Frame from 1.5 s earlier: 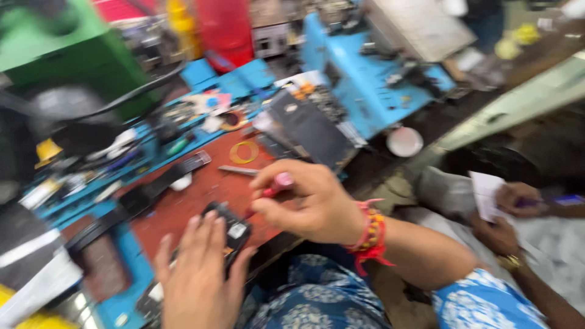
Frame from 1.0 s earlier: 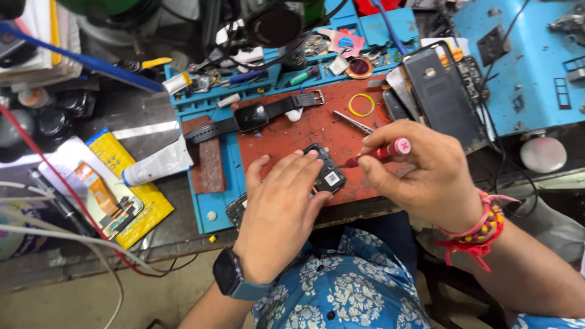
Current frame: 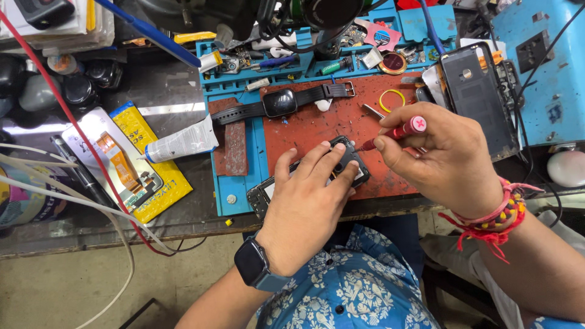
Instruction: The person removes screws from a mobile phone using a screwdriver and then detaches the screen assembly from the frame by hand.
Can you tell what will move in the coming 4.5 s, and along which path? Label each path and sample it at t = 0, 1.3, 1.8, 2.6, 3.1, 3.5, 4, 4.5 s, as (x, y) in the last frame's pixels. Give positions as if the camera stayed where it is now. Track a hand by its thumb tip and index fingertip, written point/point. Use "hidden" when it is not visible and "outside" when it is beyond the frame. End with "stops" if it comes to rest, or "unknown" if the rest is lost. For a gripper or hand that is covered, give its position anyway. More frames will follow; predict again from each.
red precision screwdriver: (393, 134) (374, 135) (389, 101) (400, 108) (396, 146) (393, 163) (387, 161) (384, 180)
opened black mobile phone: (309, 179) (307, 180) (306, 181) (305, 184) (297, 183) (295, 182) (299, 179) (303, 178)
left hand: (348, 191)/(352, 164) (346, 194)/(350, 164) (348, 199)/(350, 165) (348, 205)/(349, 174) (330, 177)/(325, 165) (329, 180)/(325, 173) (303, 177)/(313, 146) (309, 189)/(331, 167)
right hand: (381, 140)/(388, 126) (361, 154)/(363, 128) (374, 113)/(384, 84) (384, 118)/(397, 91) (383, 159)/(401, 129) (381, 173)/(397, 147) (372, 171)/(380, 148) (372, 198)/(371, 173)

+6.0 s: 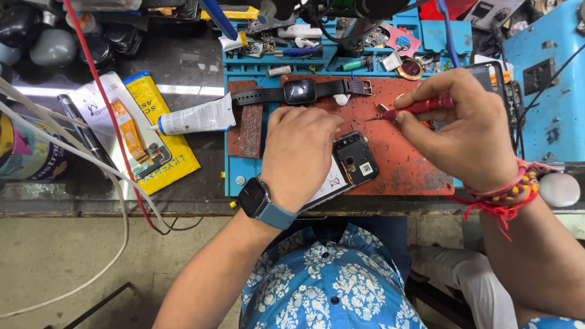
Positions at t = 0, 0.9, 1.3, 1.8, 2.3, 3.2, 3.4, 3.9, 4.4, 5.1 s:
red precision screwdriver: (418, 108) (418, 141) (418, 145) (410, 177) (382, 184) (390, 184) (385, 180) (382, 181) (382, 185) (438, 114)
left hand: (331, 129)/(340, 123) (352, 150)/(350, 142) (354, 154)/(352, 149) (353, 165)/(347, 127) (356, 168)/(350, 132) (354, 170)/(350, 139) (355, 170)/(350, 139) (355, 168)/(351, 139) (354, 168)/(349, 138) (339, 154)/(345, 137)
right hand: (402, 112)/(419, 93) (405, 145)/(429, 127) (404, 150)/(428, 133) (393, 188)/(400, 168) (390, 200)/(386, 185) (377, 205)/(376, 181) (377, 199)/(375, 173) (377, 200)/(373, 170) (372, 209)/(371, 182) (420, 117)/(442, 89)

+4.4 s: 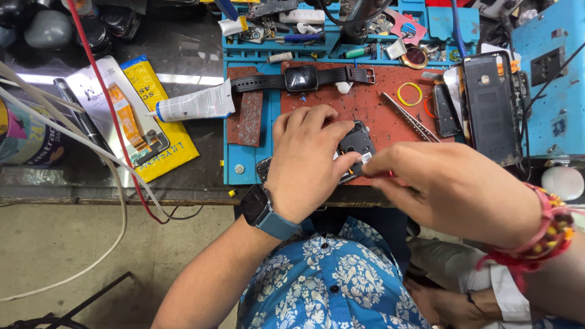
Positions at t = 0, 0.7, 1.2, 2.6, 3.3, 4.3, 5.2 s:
red precision screwdriver: (384, 173) (443, 102) (431, 96) (418, 137) (420, 122) (395, 112) (387, 103)
left hand: (356, 158)/(351, 127) (340, 143)/(347, 125) (341, 142)/(346, 125) (357, 150)/(353, 138) (352, 155)/(351, 135) stops
right hand: (374, 197)/(373, 170) (424, 105)/(448, 76) (414, 97)/(437, 73) (401, 143)/(421, 120) (403, 127)/(421, 103) (390, 124)/(390, 99) (381, 114)/(382, 78)

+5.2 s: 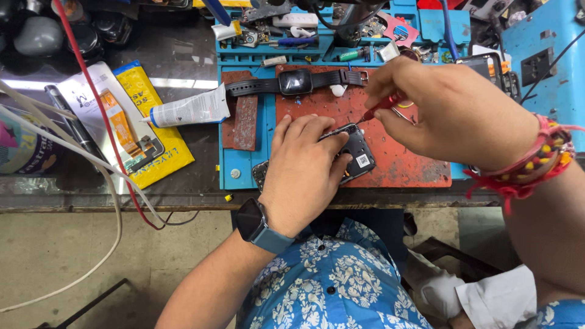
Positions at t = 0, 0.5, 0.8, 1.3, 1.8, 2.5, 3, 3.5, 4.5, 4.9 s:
red precision screwdriver: (382, 105) (408, 88) (432, 88) (427, 87) (415, 118) (413, 125) (408, 129) (387, 123) (363, 126) (361, 119)
left hand: (345, 159)/(344, 138) (346, 160)/(345, 137) (346, 161)/(345, 136) (345, 163)/(342, 126) (347, 152)/(346, 138) (347, 150)/(346, 144) (349, 151)/(347, 145) (346, 164)/(325, 97) (347, 165)/(327, 94) (347, 163)/(325, 93)
right hand: (376, 116)/(376, 80) (397, 99)/(405, 64) (420, 99)/(431, 71) (414, 94)/(428, 72) (401, 128)/(423, 100) (399, 135)/(418, 115) (395, 139)/(412, 120) (371, 138)/(381, 115) (352, 141)/(358, 116) (343, 138)/(354, 114)

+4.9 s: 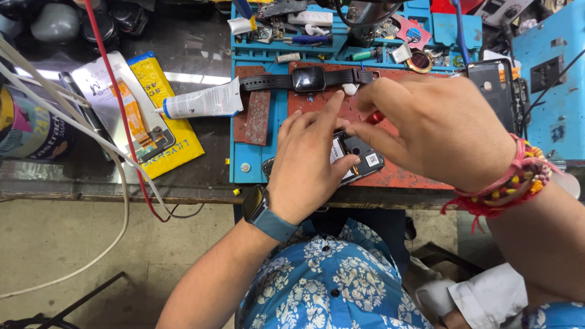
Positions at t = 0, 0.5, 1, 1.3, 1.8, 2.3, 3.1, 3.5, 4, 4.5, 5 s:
red precision screwdriver: (374, 118) (360, 122) (362, 122) (362, 125) (453, 99) (457, 107) (422, 138) (420, 143) (418, 147) (442, 162) (437, 161)
left hand: (355, 161)/(339, 90) (355, 163)/(344, 104) (354, 163)/(337, 91) (355, 163)/(337, 91) (352, 164)/(339, 95) (353, 163)/(340, 97) (358, 158)/(357, 146) (355, 158)/(357, 149) (356, 161)/(357, 149) (362, 166)/(354, 115) (364, 166)/(364, 121)
right hand: (355, 135)/(367, 112) (347, 133)/(357, 118) (347, 134)/(370, 115) (351, 144)/(352, 117) (431, 102)/(462, 73) (436, 109)/(464, 89) (399, 146)/(430, 124) (396, 150)/(427, 128) (393, 154)/(421, 136) (424, 171)/(445, 151) (418, 172)/(434, 153)

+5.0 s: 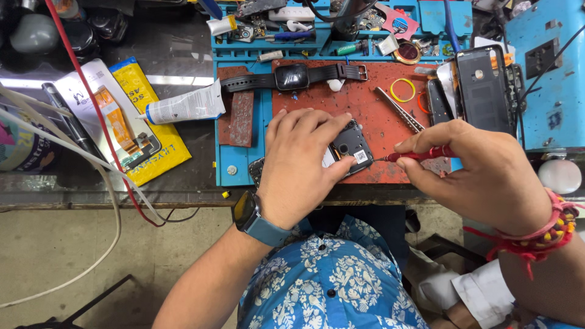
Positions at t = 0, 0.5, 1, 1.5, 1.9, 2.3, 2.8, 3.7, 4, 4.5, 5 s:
red precision screwdriver: (422, 154) (401, 154) (397, 154) (401, 150) (388, 155) (396, 153) (395, 151) (422, 96) (422, 134) (422, 150) (423, 153)
left hand: (350, 163)/(347, 116) (350, 176)/(363, 163) (349, 184)/(360, 158) (347, 186)/(361, 159) (343, 187)/(358, 158) (347, 187)/(361, 158) (351, 192)/(361, 158) (363, 202)/(356, 146) (345, 177)/(334, 132) (346, 173)/(349, 164) (346, 172)/(352, 166)
right hand: (404, 165)/(419, 145) (395, 170)/(397, 140) (387, 175)/(391, 142) (388, 167)/(392, 136) (384, 171)/(388, 140) (388, 171)/(395, 140) (388, 169)/(386, 129) (408, 107)/(428, 73) (410, 144)/(431, 113) (411, 161)/(427, 131) (412, 163)/(425, 135)

